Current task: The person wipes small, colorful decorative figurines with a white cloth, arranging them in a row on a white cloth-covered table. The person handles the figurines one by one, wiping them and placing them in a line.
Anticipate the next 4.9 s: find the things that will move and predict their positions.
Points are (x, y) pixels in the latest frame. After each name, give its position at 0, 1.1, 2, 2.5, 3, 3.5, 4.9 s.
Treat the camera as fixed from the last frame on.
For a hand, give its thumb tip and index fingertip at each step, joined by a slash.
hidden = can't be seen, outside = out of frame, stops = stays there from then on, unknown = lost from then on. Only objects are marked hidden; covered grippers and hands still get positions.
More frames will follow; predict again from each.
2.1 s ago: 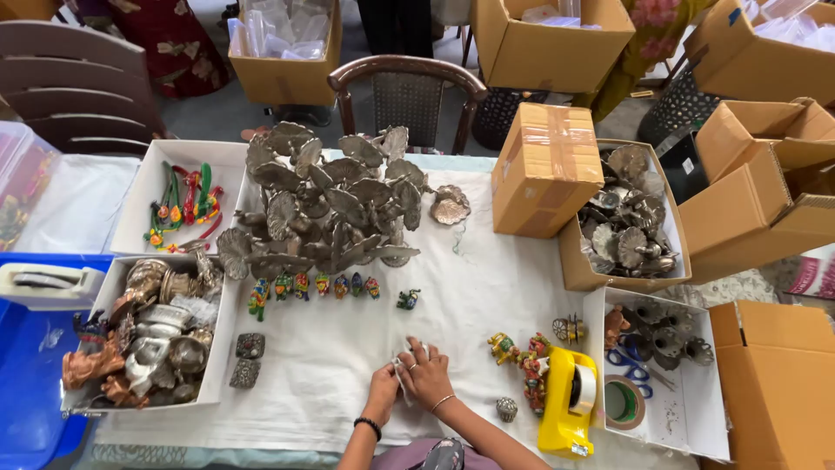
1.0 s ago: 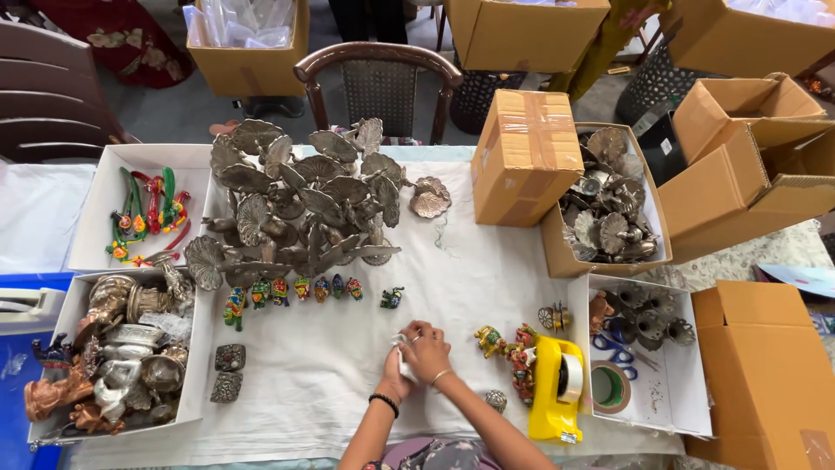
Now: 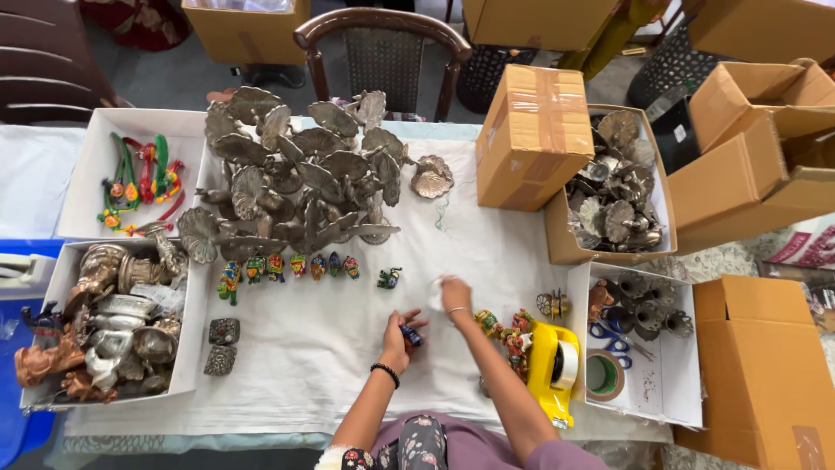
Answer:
white wiping cloth: (438, 295) (432, 289) hidden hidden hidden (382, 277) (395, 330)
small blue and orange elephant figurine: (411, 336) (433, 307) (429, 323) (434, 328) (389, 271) (391, 261) (380, 263)
small green and blue elephant figurine: (389, 278) hidden (406, 351) (393, 356) (387, 348) (367, 326) (402, 343)
left hand: (396, 312)/(417, 314) (428, 311)/(420, 310) (415, 358)/(407, 342) (392, 364)/(394, 349) (391, 353)/(391, 341) (351, 314)/(364, 310) (386, 343)/(392, 343)
right hand: (444, 280)/(443, 283) (450, 279)/(437, 296) (423, 303)/(433, 299) (415, 315)/(435, 305) (393, 261)/(406, 270) (391, 260)/(390, 273) (405, 303)/(394, 328)

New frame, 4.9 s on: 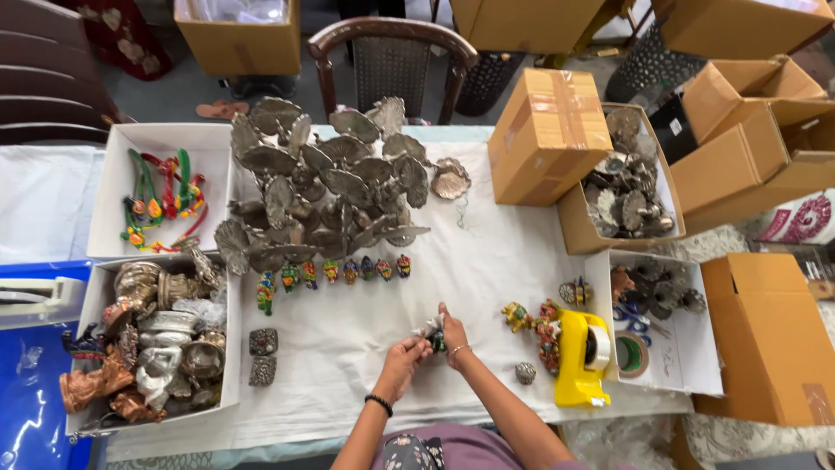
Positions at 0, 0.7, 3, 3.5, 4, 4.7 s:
white wiping cloth: (432, 328) (432, 332) (504, 329) (511, 327) (489, 322) (449, 312)
small green and blue elephant figurine: (434, 341) (435, 345) (423, 262) stops
yellow painted elephant figurine: (515, 316) (515, 316) (513, 308) (510, 314) (498, 322) (428, 332)
right hand: (440, 301)/(431, 326) (448, 313)/(441, 333) (504, 320)/(527, 294) (506, 323)/(520, 299) (499, 335)/(508, 312) (473, 294)/(465, 281)

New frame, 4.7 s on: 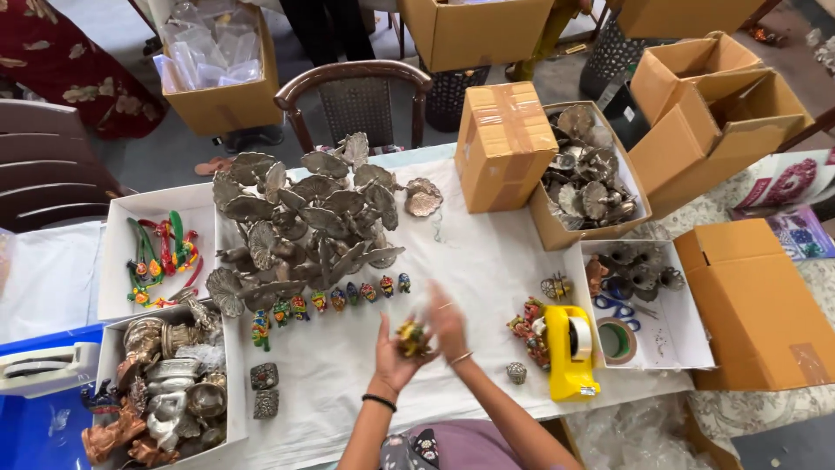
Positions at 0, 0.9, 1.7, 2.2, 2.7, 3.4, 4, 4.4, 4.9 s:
white wiping cloth: (424, 316) (401, 335) (383, 329) (392, 359) (428, 319) (404, 339) hidden hidden hidden
yellow painted elephant figurine: (412, 338) hidden (401, 362) (404, 357) (407, 352) (396, 354) (396, 350) (395, 357) (409, 346)
left hand: (388, 314)/(415, 309) (393, 335)/(416, 329) (378, 325)/(407, 315) (376, 325)/(407, 307) (400, 328)/(420, 325) (375, 334)/(390, 338) (382, 337)/(407, 334) (388, 339)/(422, 341) (410, 346)/(412, 343)
right hand: (445, 296)/(437, 284) (391, 345)/(393, 321) (387, 315)/(394, 285) (398, 329)/(404, 304) (436, 302)/(422, 305) (398, 345)/(407, 332) (390, 363)/(397, 354) (400, 341)/(406, 344) (414, 338)/(423, 346)

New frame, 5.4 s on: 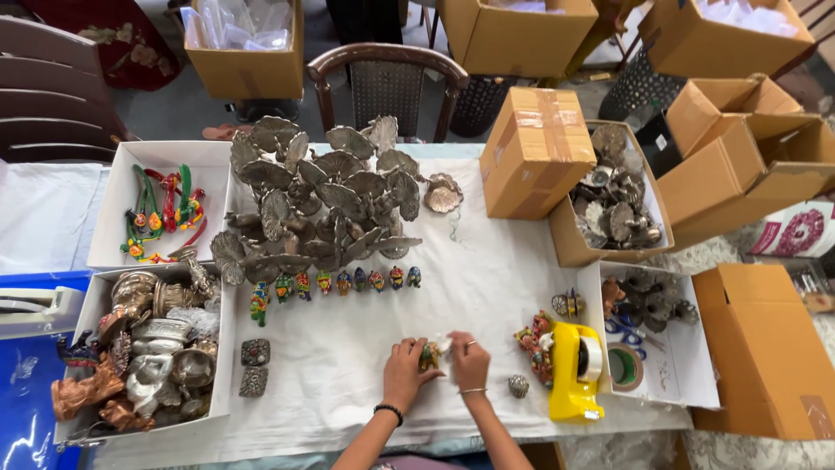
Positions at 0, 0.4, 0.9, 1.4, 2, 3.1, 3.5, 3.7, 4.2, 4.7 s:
white wiping cloth: (444, 346) (425, 350) (431, 335) (424, 351) (417, 354) (428, 342) (433, 346) (431, 337) (455, 308) hidden
yellow painted elephant figurine: (428, 355) (424, 364) (423, 359) (419, 363) (424, 365) (427, 355) (433, 359) (438, 357) (440, 325) hidden
left hand: (441, 369)/(422, 335) (426, 368)/(422, 339) (428, 367)/(418, 345) (420, 366)/(417, 354) (434, 376)/(423, 365) (448, 362)/(424, 349) (429, 353)/(421, 345) (438, 363)/(425, 344) (441, 339)/(435, 322) (420, 336)/(421, 337)
right hand: (456, 334)/(449, 334) (430, 339)/(427, 320) (426, 342)/(425, 314) (422, 350)/(418, 328) (423, 346)/(425, 341) (428, 314)/(429, 314) (430, 344)/(433, 336) (431, 334)/(439, 333) (467, 304)/(465, 295) (440, 335)/(430, 314)

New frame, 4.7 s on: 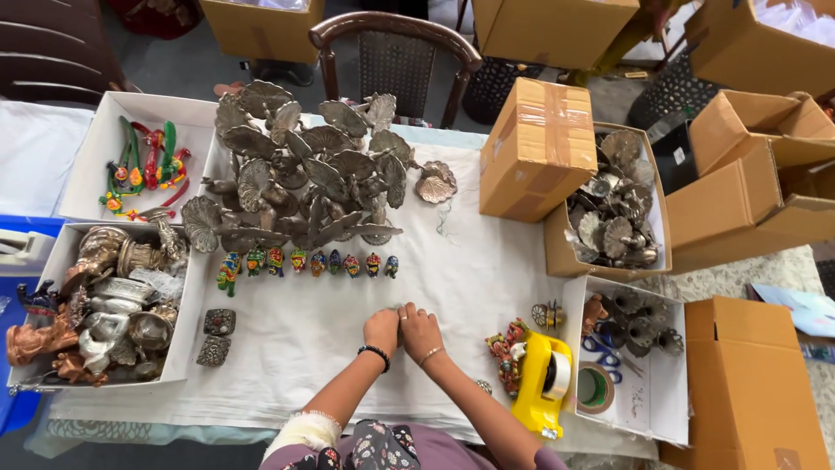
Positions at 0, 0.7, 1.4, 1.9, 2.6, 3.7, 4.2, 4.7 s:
white wiping cloth: hidden hidden (437, 293) (403, 317) hidden hidden (452, 310) (385, 327)
left hand: (391, 325)/(393, 327) (400, 343)/(392, 322) (406, 341)/(394, 320) (406, 343)/(395, 329) (397, 325)/(398, 326) (405, 342)/(392, 326) (406, 339)/(396, 354) (394, 344)/(397, 343)
right hand: (409, 328)/(402, 305) (412, 323)/(413, 323) (436, 314)/(431, 280) (411, 329)/(407, 313) (410, 343)/(417, 339) (412, 315)/(412, 307) (448, 315)/(455, 307) (387, 339)/(385, 327)

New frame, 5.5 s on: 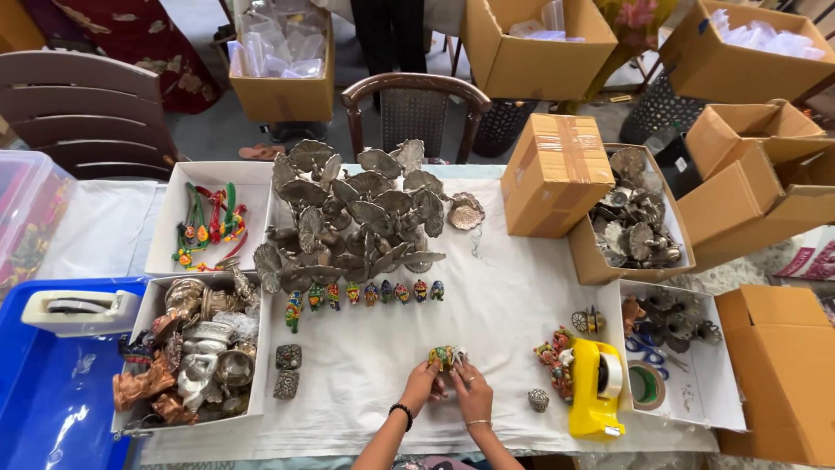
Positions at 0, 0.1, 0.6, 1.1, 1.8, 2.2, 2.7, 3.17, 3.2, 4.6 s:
white wiping cloth: (459, 356) (456, 355) (473, 349) (436, 363) (441, 358) (432, 355) (450, 348) (438, 354) (441, 350) (445, 351)
right hand: (454, 372)/(456, 361) (452, 370)/(452, 362) (464, 358)/(466, 348) (442, 374)/(440, 355) (445, 368)/(442, 354) (440, 361)/(436, 353) (446, 356)/(437, 344) (444, 364)/(433, 350) (444, 363)/(434, 348) (453, 355)/(447, 343)

